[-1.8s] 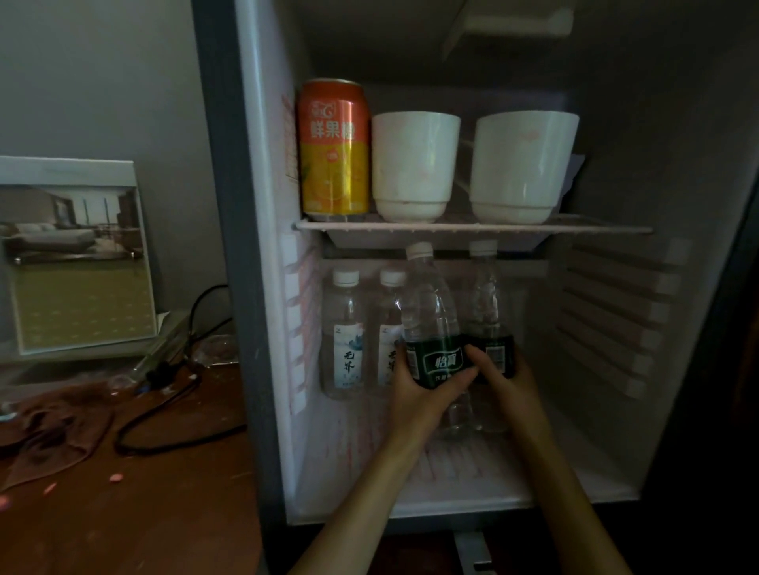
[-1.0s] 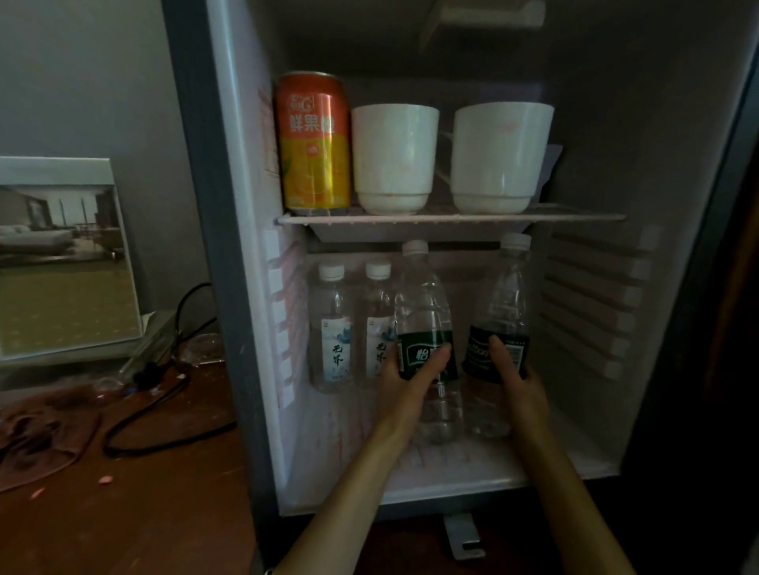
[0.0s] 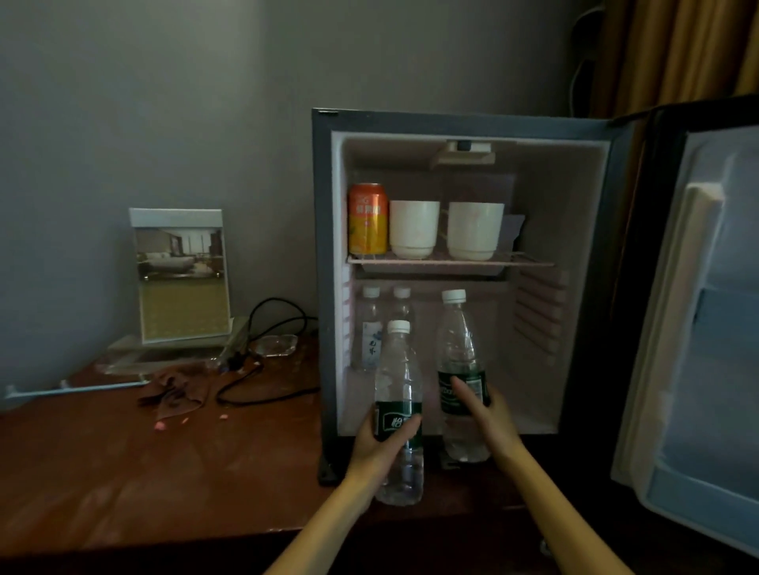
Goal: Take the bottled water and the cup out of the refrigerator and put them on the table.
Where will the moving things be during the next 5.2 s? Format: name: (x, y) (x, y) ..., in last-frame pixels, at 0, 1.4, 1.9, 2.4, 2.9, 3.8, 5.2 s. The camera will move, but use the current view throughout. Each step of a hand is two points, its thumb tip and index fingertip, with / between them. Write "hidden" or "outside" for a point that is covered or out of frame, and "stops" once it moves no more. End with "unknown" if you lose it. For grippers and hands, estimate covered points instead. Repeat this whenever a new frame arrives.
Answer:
green-label water bottle: (398, 415) (134, 447) (138, 446) (149, 419) (142, 392) (105, 363) (100, 357)
green-label water bottle: (461, 378) (206, 430) (201, 434) (208, 407) (196, 382) (157, 358) (147, 352)
left hand: (422, 419)/(403, 400) (178, 469)/(147, 430) (177, 501)/(145, 457) (187, 470)/(154, 435) (173, 440)/(144, 408) (139, 399)/(99, 376) (124, 397)/(74, 370)
right hand: (448, 383)/(452, 373) (173, 470)/(201, 424) (163, 502)/(206, 442) (177, 470)/(207, 425) (169, 435)/(202, 398) (135, 401)/(167, 369) (139, 385)/(171, 372)

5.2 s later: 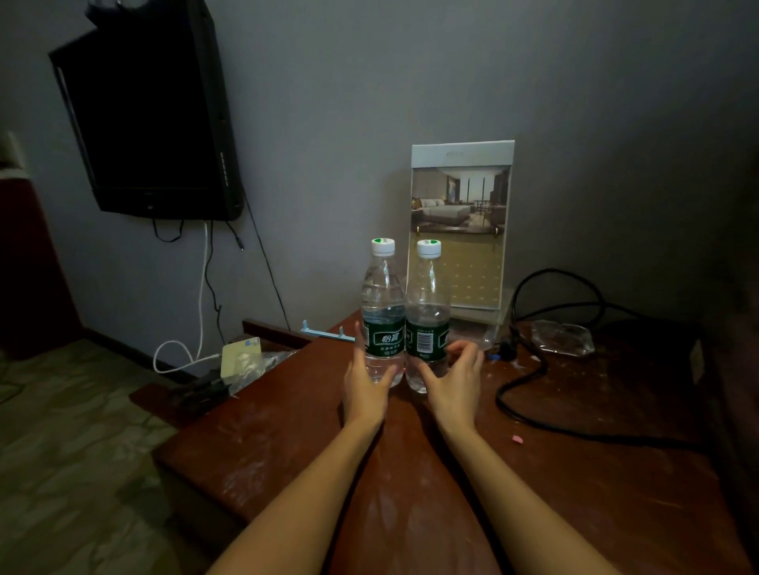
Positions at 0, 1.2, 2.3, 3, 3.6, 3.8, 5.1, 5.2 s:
left hand: (397, 366)/(356, 324) outside/(537, 536) outside outside outside outside outside outside
right hand: (414, 358)/(448, 352) (571, 565)/(599, 549) outside outside outside outside outside outside

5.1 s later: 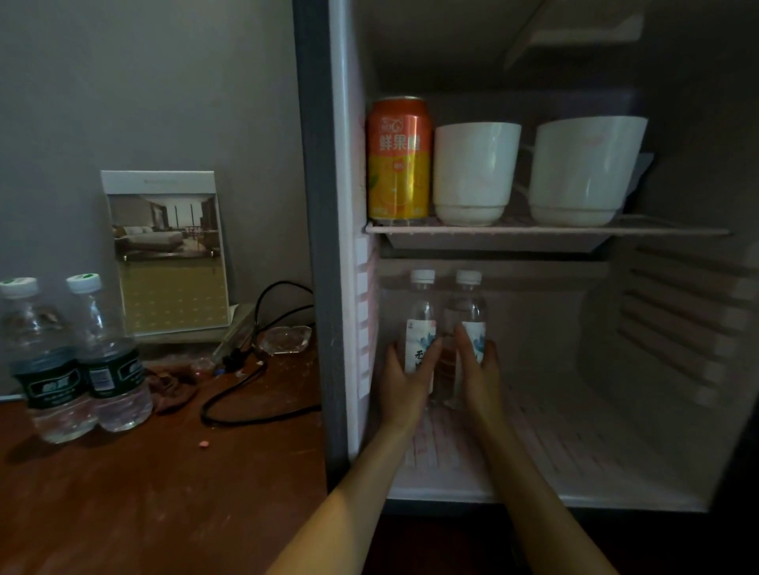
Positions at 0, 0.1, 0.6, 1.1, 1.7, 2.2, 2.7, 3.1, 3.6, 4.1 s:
small water bottle with white and blue label: (420, 337) (419, 337) (419, 341) (420, 364) (401, 488) outside outside outside outside (2, 439)
small water bottle with white and blue label: (466, 338) (464, 338) (465, 341) (473, 363) (492, 490) outside (9, 570) (18, 560) (41, 519) (72, 430)
left hand: (439, 343)/(420, 337) (436, 341)/(420, 335) (426, 337)/(428, 334) (429, 356)/(435, 359) (408, 479)/(408, 455) outside/(123, 550) outside outside outside (26, 489)/outside
right hand: (460, 326)/(456, 333) (474, 325)/(452, 333) (450, 337)/(458, 338) (455, 361)/(458, 351) (454, 486)/(462, 440) outside/(179, 518) outside/(32, 522) outside/(61, 522) outside/(74, 522) (40, 489)/(104, 445)

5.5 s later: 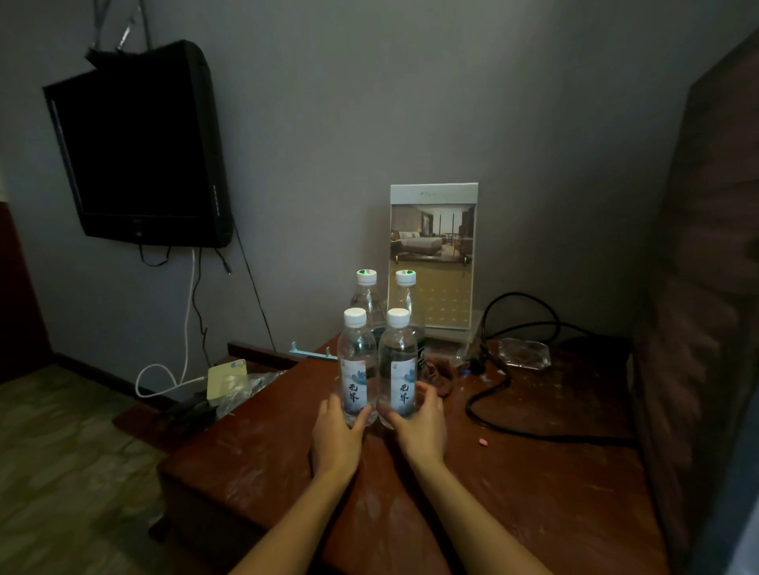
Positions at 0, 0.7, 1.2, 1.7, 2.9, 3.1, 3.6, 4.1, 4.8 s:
white ceramic mug: outside outside outside outside outside outside outside (586, 494) (338, 517)
left hand: (369, 405)/(349, 397) (406, 494)/(391, 458) outside outside outside outside unknown
right hand: (379, 404)/(412, 383) (431, 471)/(441, 452) outside outside outside outside outside (584, 408)/(550, 438) (367, 451)/(340, 446)

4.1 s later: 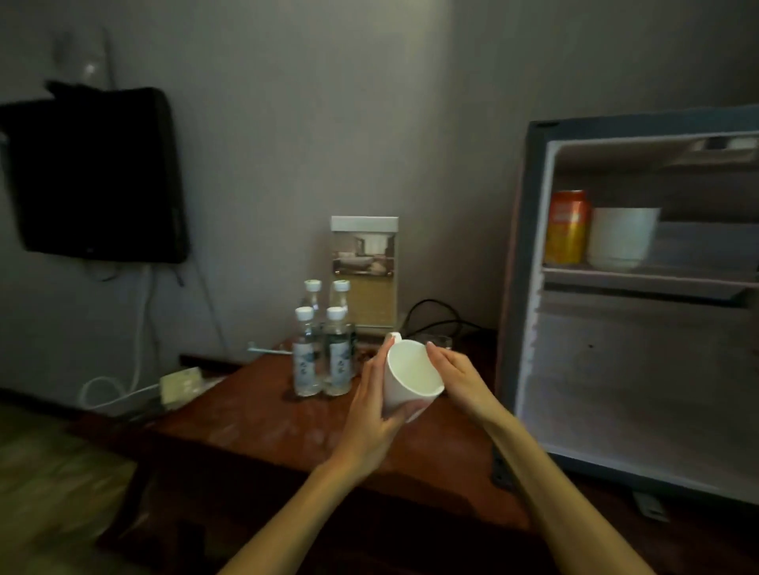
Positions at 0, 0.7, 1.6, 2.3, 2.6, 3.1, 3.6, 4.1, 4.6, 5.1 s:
white ceramic mug: (412, 377) (294, 425) (291, 414) (279, 382) (273, 379) (270, 375) (270, 365) stops
left hand: (427, 391)/(393, 335) (299, 423)/(275, 389) (304, 447)/(282, 402) (288, 401)/(258, 385) (279, 404)/(248, 383) (281, 411)/(249, 381) (278, 414)/(265, 378) (312, 413)/(312, 394) (508, 323)/(523, 304) (599, 271)/(597, 233)
right hand: (423, 347)/(408, 364) (309, 392)/(291, 393) (279, 440)/(294, 398) (276, 392)/(294, 374) (278, 392)/(298, 382) (283, 409)/(272, 400) (286, 408)/(280, 383) (325, 406)/(315, 397) (528, 340)/(518, 332) (632, 243)/(654, 226)

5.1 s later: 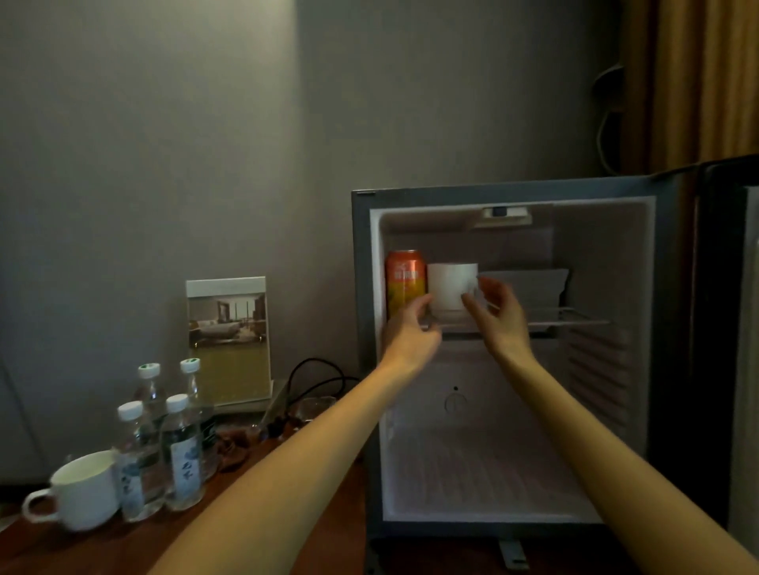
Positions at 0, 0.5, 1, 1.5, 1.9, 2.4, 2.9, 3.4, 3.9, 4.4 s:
white ceramic mug: (452, 290) (453, 292) (479, 284) (414, 373) (238, 509) outside outside (64, 550) (63, 524) (60, 524)
left hand: (438, 325)/(433, 289) (437, 328)/(430, 286) (452, 325)/(425, 291) (386, 362)/(386, 344) (198, 479)/(210, 471) outside/(89, 568) outside/(23, 566) outside/(37, 574) outside/(44, 546) outside/(54, 558)
right hand: (461, 296)/(477, 279) (431, 282)/(460, 264) (474, 265)/(476, 270) (418, 352)/(414, 333) (227, 508)/(256, 457) outside/(134, 534) outside/(133, 522) (61, 571)/(113, 501) (51, 544)/(114, 485) (85, 545)/(130, 497)

